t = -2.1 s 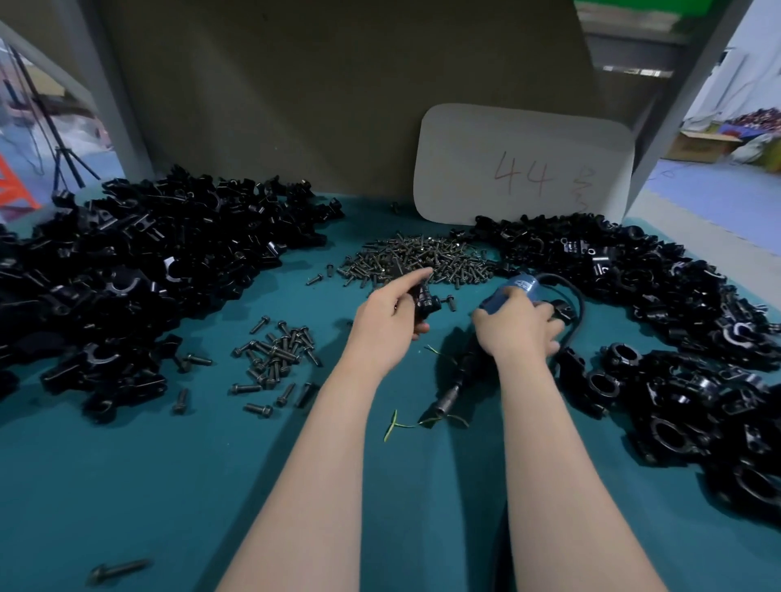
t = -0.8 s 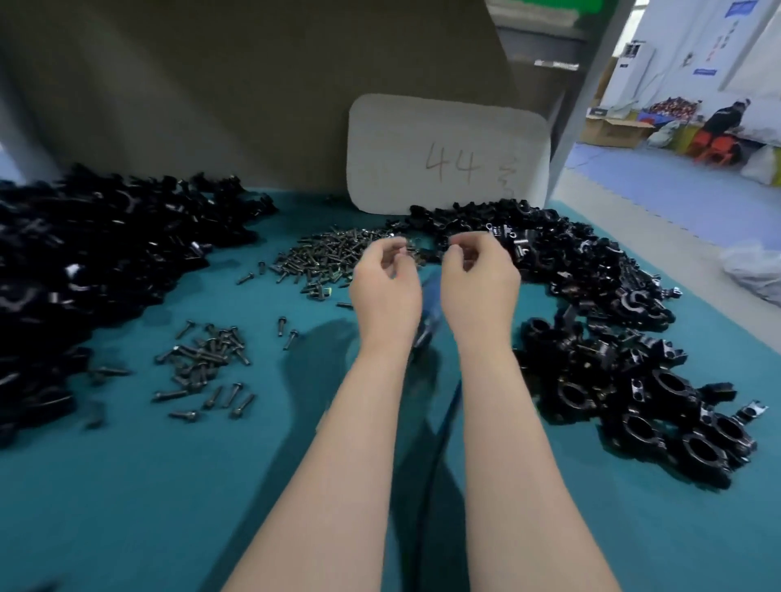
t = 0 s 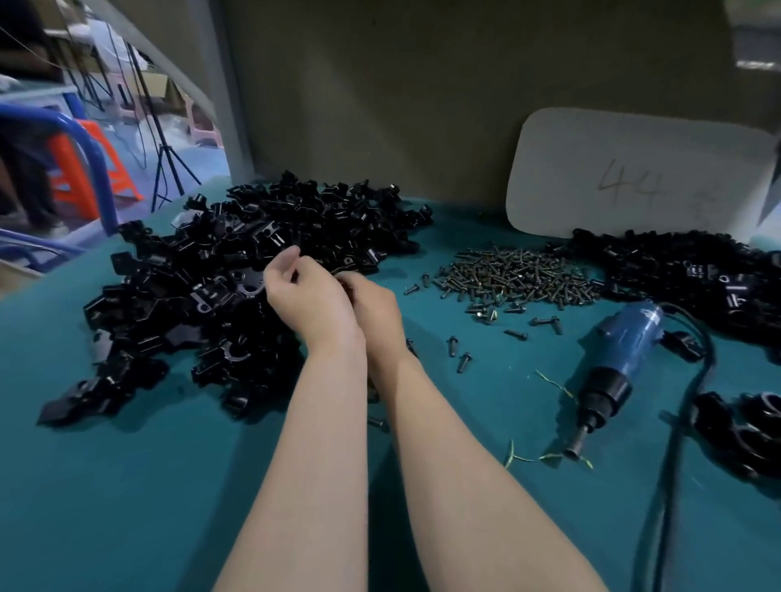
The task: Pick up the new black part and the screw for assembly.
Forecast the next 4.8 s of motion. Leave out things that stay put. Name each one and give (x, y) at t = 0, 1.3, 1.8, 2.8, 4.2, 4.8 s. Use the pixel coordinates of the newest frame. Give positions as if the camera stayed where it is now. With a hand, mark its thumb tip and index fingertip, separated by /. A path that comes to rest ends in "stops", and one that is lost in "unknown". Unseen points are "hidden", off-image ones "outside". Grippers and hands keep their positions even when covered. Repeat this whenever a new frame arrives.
black clamp body: (340, 283) (614, 309) (582, 302) (487, 312) (512, 295) (516, 299)
black clamp cap: (683, 345) hidden hidden (530, 312) (544, 300) (547, 302)
left hand: (299, 267)/(299, 249) (634, 291)/(617, 289) (593, 300)/(581, 296) (492, 311)/(498, 300) (531, 294)/(516, 276) (535, 297)/(514, 274)
right hand: (338, 296)/(330, 281) (682, 343)/(692, 336) (658, 360)/(662, 349) (524, 305)/(529, 276) (536, 299)/(533, 296) (540, 296)/(535, 292)

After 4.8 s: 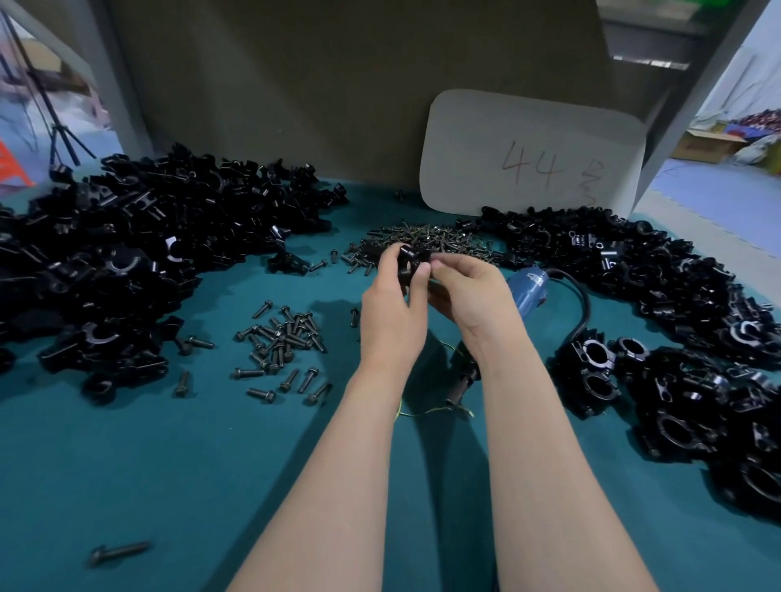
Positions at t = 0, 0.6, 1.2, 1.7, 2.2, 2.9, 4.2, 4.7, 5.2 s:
black clamp body: (406, 265) (415, 280) (413, 279) (334, 256) (331, 259) (391, 281) (390, 285) (313, 258) (336, 259)
black clamp cap: (422, 261) (429, 269) (426, 270) (354, 264) (351, 266) (401, 272) (400, 285) (330, 255) (359, 271)
metal screw: hidden hidden hidden hidden (372, 321) (408, 266) (407, 277) hidden hidden
metal screw: hidden hidden hidden hidden hidden hidden hidden (370, 278) (387, 267)
left hand: (421, 261)/(405, 241) (433, 287)/(435, 262) (423, 290)/(430, 273) (348, 241)/(352, 252) (347, 242)/(351, 254) (414, 266)/(405, 282) (406, 278)/(389, 292) (332, 239)/(333, 247) (355, 246)/(356, 254)
right hand: (429, 261)/(422, 256) (418, 259)/(422, 249) (406, 268)/(415, 249) (373, 323)/(374, 321) (361, 325)/(359, 322) (417, 260)/(410, 256) (413, 267)/(411, 265) (378, 282)/(368, 273) (393, 258)/(392, 251)

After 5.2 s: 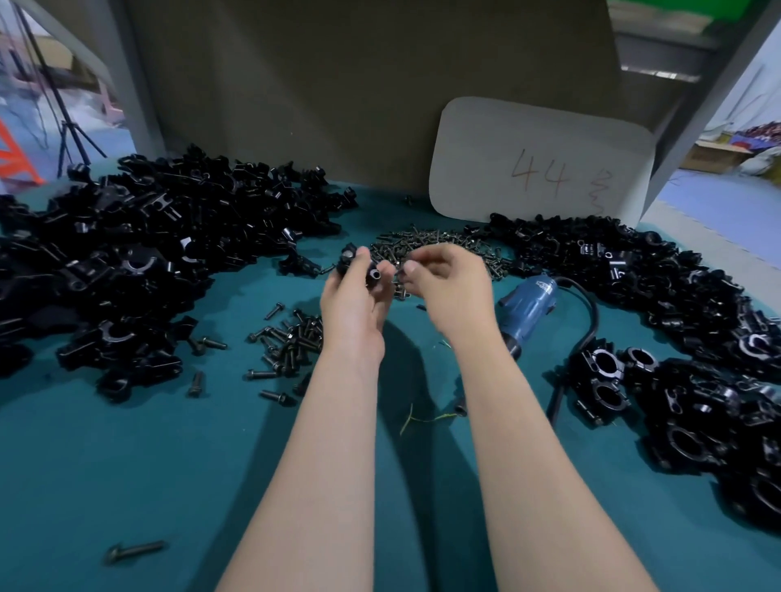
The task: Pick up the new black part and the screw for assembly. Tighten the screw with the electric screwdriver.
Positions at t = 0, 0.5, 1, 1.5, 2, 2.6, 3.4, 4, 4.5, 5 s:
blue electric screwdriver: (514, 326) (514, 326) (514, 326) (514, 326) (514, 326) (514, 329) (553, 303) (552, 299) (548, 297) (544, 296)
black clamp body: (350, 264) (381, 270) (378, 275) (384, 279) (383, 287) (383, 286) (371, 288) stops
black clamp cap: (372, 276) (394, 268) (391, 272) (398, 277) (399, 284) (401, 294) (394, 291) stops
metal screw: (400, 272) (414, 281) (411, 285) (409, 295) (411, 293) hidden hidden hidden hidden hidden
left hand: (369, 251)/(370, 259) (402, 257)/(401, 260) (398, 259)/(395, 265) (407, 269)/(404, 277) (404, 279)/(401, 284) (402, 272)/(399, 282) (395, 288)/(378, 286) (402, 290)/(378, 288) stops
right hand: (406, 264)/(406, 257) (414, 277)/(407, 282) (415, 268)/(416, 299) (406, 284)/(415, 313) (413, 300)/(416, 303) (484, 309)/(540, 283) (605, 270)/(574, 273) (603, 278)/(570, 285) (596, 277)/(556, 280) (592, 275)/(554, 278)

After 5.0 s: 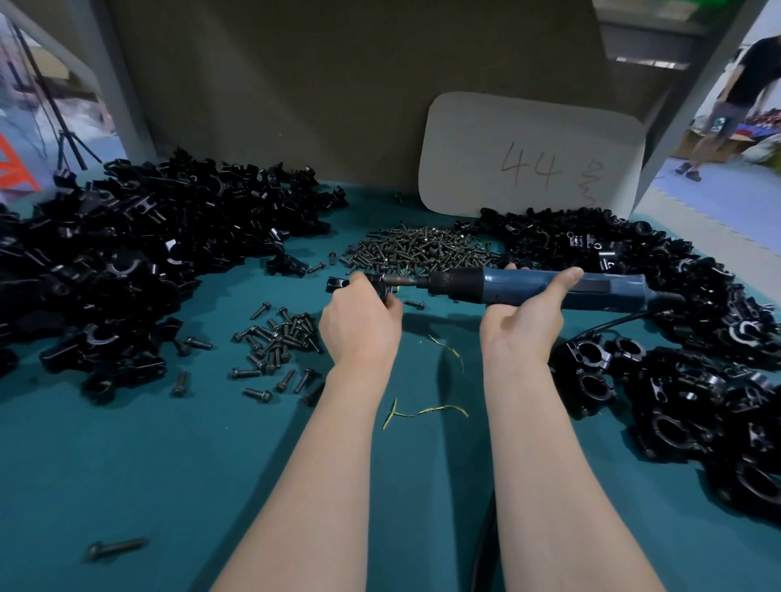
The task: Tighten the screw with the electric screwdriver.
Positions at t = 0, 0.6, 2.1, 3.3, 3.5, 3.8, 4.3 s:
blue electric screwdriver: (525, 288) (520, 275) (523, 270) (513, 236) (511, 233) (511, 222) (506, 209)
black clamp body: (356, 286) (350, 298) (342, 274) (334, 282) stops
black clamp cap: (378, 286) (369, 298) (359, 285) (348, 284) stops
left hand: (383, 287)/(363, 290) (384, 303)/(365, 317) (359, 264)/(356, 272) (356, 266)/(335, 276) (354, 272)/(354, 279) (353, 272)/(355, 284) (345, 271)/(351, 284)
right hand: (574, 266)/(538, 270) (562, 253)/(533, 247) (565, 239)/(539, 237) (534, 208)/(535, 208) (525, 206)/(538, 206) (516, 197)/(538, 197) (497, 185)/(529, 186)

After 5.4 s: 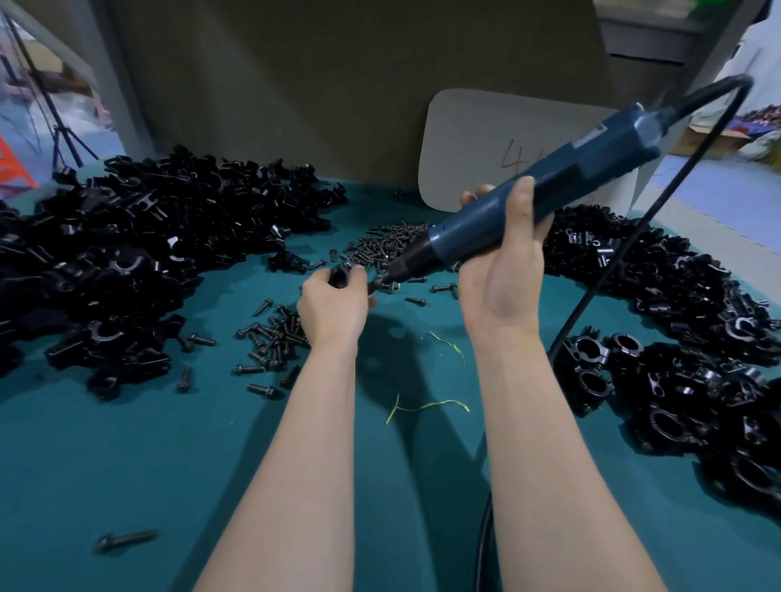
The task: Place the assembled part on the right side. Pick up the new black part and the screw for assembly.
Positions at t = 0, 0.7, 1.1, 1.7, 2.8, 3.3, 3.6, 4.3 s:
blue electric screwdriver: (512, 204) (512, 291) (484, 329) (492, 325) stops
black clamp body: (342, 275) (362, 247) (404, 262) (655, 306) (522, 283) (676, 297) (683, 350) hidden
black clamp cap: (355, 280) (379, 259) (412, 269) (661, 313) (529, 298) (692, 302) (691, 357) hidden
left hand: (356, 265)/(357, 276) (386, 264)/(378, 228) (429, 267)/(401, 237) (629, 322)/(657, 270) (533, 273)/(539, 280) (676, 305)/(660, 264) (680, 343)/(695, 338) (252, 249)/(260, 239)
right hand: (516, 188)/(514, 175) (499, 260)/(575, 224) (472, 302)/(484, 280) (684, 298)/(677, 294) (585, 278)/(574, 261) (728, 297)/(723, 273) (759, 320)/(753, 294) (316, 267)/(303, 256)

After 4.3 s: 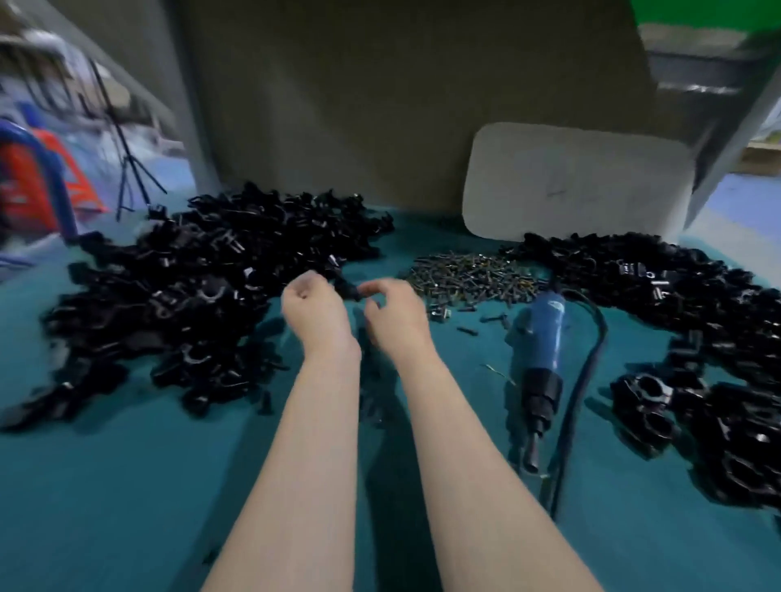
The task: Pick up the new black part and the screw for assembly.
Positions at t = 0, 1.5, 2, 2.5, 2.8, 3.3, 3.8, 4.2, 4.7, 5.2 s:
black clamp body: (345, 289) (539, 258) (537, 257) (538, 264) (531, 263) (515, 269) (443, 303) (449, 297) (455, 286) (451, 284)
black clamp cap: hidden hidden hidden hidden hidden (583, 253) (483, 309) (474, 310) (481, 304) (475, 284)
left hand: (315, 280)/(322, 271) (537, 252)/(542, 260) (529, 260)/(539, 257) (543, 257)/(541, 260) (535, 250)/(534, 248) (523, 255)/(532, 255) (431, 293)/(437, 289) (445, 281)/(439, 267) (465, 293)/(469, 273) (462, 299)/(473, 279)
right hand: (371, 297)/(357, 285) (624, 297)/(632, 301) (557, 284)/(561, 288) (562, 276)/(576, 294) (558, 272)/(571, 297) (582, 256)/(589, 247) (482, 305)/(473, 278) (474, 294)/(463, 297) (480, 288)/(467, 292) (479, 296)/(477, 274)

